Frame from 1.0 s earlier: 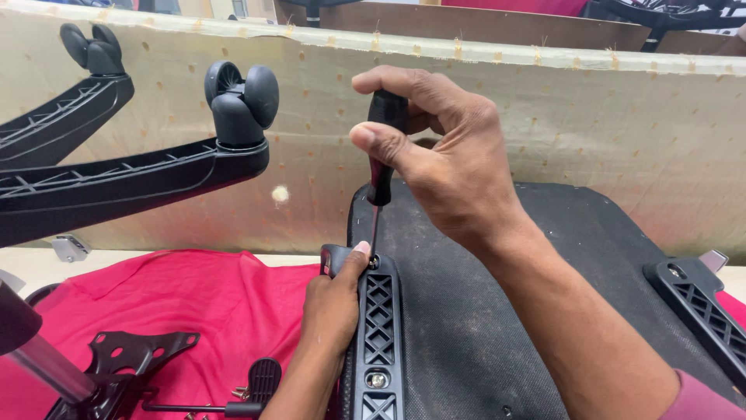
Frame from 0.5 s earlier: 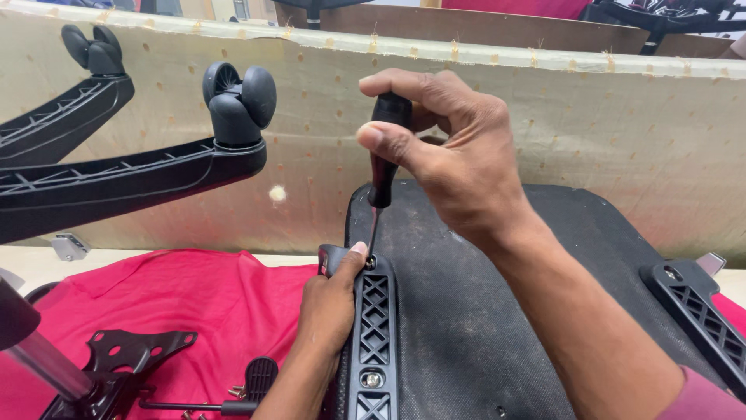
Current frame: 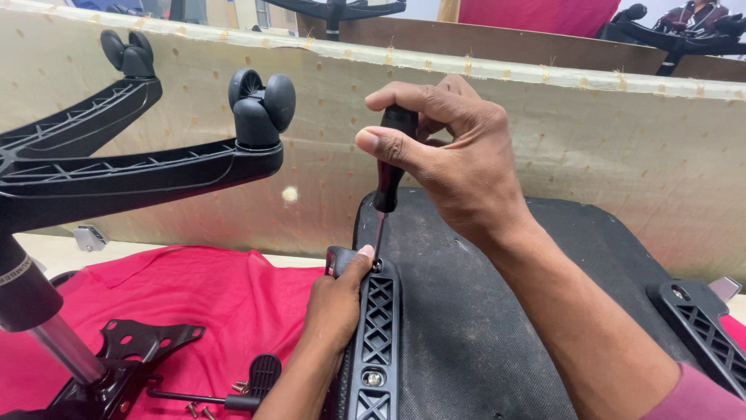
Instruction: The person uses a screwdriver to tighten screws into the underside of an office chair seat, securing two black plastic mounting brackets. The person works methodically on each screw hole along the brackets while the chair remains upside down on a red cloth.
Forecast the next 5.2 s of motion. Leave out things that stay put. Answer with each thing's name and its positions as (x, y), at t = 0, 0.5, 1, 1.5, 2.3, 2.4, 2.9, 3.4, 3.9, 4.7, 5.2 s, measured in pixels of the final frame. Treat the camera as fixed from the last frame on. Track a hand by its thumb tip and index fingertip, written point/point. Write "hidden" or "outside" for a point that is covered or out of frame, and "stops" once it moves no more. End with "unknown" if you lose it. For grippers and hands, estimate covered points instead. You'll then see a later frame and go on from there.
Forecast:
right hand: (369, 144)/(371, 108) (374, 142)/(379, 107) (381, 136)/(382, 100) (385, 125)/(380, 97) (377, 136)/(384, 101) (387, 130)/(383, 96) (373, 119)/(367, 89) (381, 113)/(377, 79) (382, 121)/(373, 72) (370, 130)/(374, 94) (386, 125)/(387, 90)

